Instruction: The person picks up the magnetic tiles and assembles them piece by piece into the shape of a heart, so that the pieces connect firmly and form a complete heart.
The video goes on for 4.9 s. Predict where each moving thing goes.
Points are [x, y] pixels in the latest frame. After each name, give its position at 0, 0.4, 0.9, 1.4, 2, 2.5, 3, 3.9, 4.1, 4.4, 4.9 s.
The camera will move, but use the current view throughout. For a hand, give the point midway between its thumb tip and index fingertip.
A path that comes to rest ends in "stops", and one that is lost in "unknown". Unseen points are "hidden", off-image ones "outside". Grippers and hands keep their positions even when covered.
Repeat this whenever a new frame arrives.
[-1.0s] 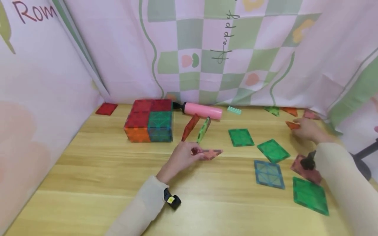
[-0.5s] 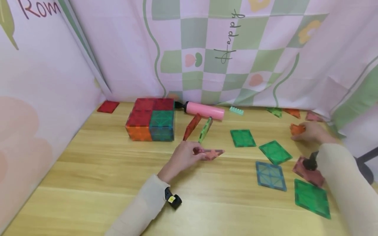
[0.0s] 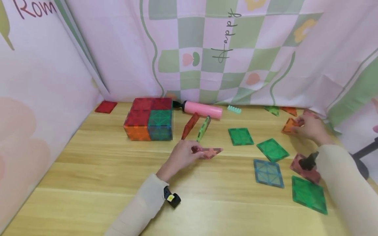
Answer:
joined pink triangle tiles: [209, 153] [209, 152] [209, 152] [209, 152] [209, 153] [209, 153] [209, 153] [218, 136] [222, 130] stops
orange triangle tile: [289, 127] [280, 127] [250, 138] [228, 151] [220, 156] [222, 155] [223, 155] [222, 129] [224, 124] stops
light green triangle tile: [273, 110] [273, 110] [273, 110] [273, 110] [273, 110] [273, 110] [273, 110] [272, 109] [273, 114] [274, 118] [275, 121]
left hand: [212, 153] [212, 153] [212, 152] [212, 152] [212, 153] [212, 153] [212, 154] [225, 141] [228, 136] [231, 135] [227, 143]
right hand: [301, 126] [289, 126] [260, 138] [238, 152] [231, 156] [238, 151] [273, 122] [281, 118] [283, 122] [284, 120] [285, 123]

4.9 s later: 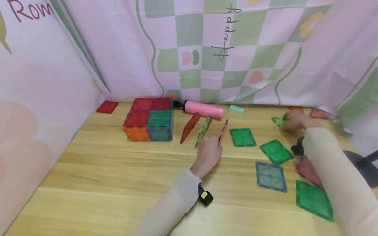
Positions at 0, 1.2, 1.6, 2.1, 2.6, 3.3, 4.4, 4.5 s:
light green triangle tile: [279, 121] [237, 157] [225, 165] [210, 164] [198, 163] stops
left hand: [228, 145] [226, 146] [222, 151] [217, 163] [208, 165] [203, 165] [199, 164] [199, 164]
right hand: [291, 123] [249, 153] [237, 162] [223, 163] [210, 164] [259, 138] [301, 121] [301, 122]

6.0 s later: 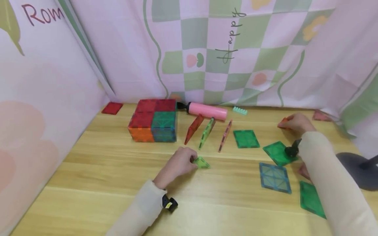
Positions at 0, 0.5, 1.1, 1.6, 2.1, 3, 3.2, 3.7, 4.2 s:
orange triangle tile: [285, 121] [273, 122] [251, 137] [228, 157] [214, 164] [214, 164] [216, 165] [216, 163] [216, 162]
left hand: [203, 165] [205, 166] [204, 166] [204, 166] [206, 166] [214, 164] stops
right hand: [291, 123] [281, 120] [263, 132] [241, 156] [227, 164] [225, 165] [237, 151] [305, 121] [322, 123]

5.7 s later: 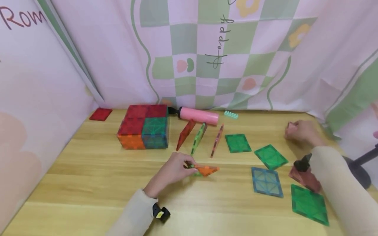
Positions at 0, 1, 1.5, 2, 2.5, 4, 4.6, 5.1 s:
pink triangle tile: [291, 129] [237, 169] [218, 176] [219, 178] [221, 178] [217, 177] stops
blue square tile: [267, 182] [267, 182] [267, 182] [260, 179] [258, 186] [229, 185] stops
right hand: [297, 130] [246, 166] [227, 175] [255, 179] [259, 185] [242, 175] [245, 151] [227, 133]

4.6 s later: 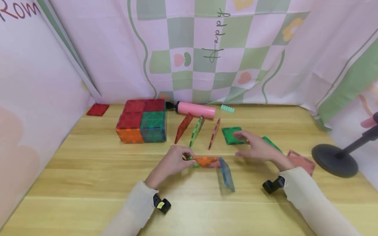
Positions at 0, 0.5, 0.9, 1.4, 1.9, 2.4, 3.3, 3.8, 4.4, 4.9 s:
joined pink triangle tiles: [214, 135] [214, 135] [211, 137] [214, 133] [197, 143] [187, 185] [198, 187] stops
orange triangle tile: [218, 125] [218, 125] [220, 129] [226, 129] [218, 146] [205, 189] [217, 189] [219, 188] [222, 190] [222, 190]
right hand: [242, 143] [224, 126] [223, 131] [225, 129] [215, 142] [201, 184] [220, 172] [226, 171] [235, 160] [242, 136]

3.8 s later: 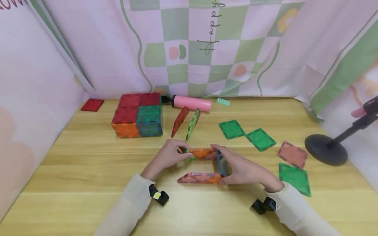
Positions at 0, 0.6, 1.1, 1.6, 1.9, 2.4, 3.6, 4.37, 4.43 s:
joined pink triangle tiles: [196, 178] [196, 178] [196, 178] [196, 178] [196, 178] [196, 178] [222, 183] [228, 164] [228, 162]
light green triangle tile: [191, 156] [191, 156] [190, 156] [191, 156] [190, 155] hidden [196, 176] [215, 184] [218, 183]
orange triangle tile: [201, 153] [202, 154] [201, 153] [201, 154] [199, 153] hidden [193, 165] [202, 170] [204, 172]
pink triangle tile: [211, 155] [212, 156] [212, 156] [212, 156] hidden hidden hidden [190, 162] [190, 166]
blue square tile: [221, 164] [223, 167] [223, 167] [223, 167] [223, 167] hidden hidden [197, 149] [195, 152]
green square tile: [232, 129] [232, 129] [230, 129] [220, 130] [207, 151] [204, 162] [212, 159] stops
left hand: [201, 154] [200, 154] [200, 154] [201, 154] [200, 154] [198, 153] [206, 168] [200, 158] [200, 160]
right hand: [222, 162] [231, 151] [238, 128] [228, 131] [215, 150] [213, 162] [222, 160] [230, 152] [229, 151]

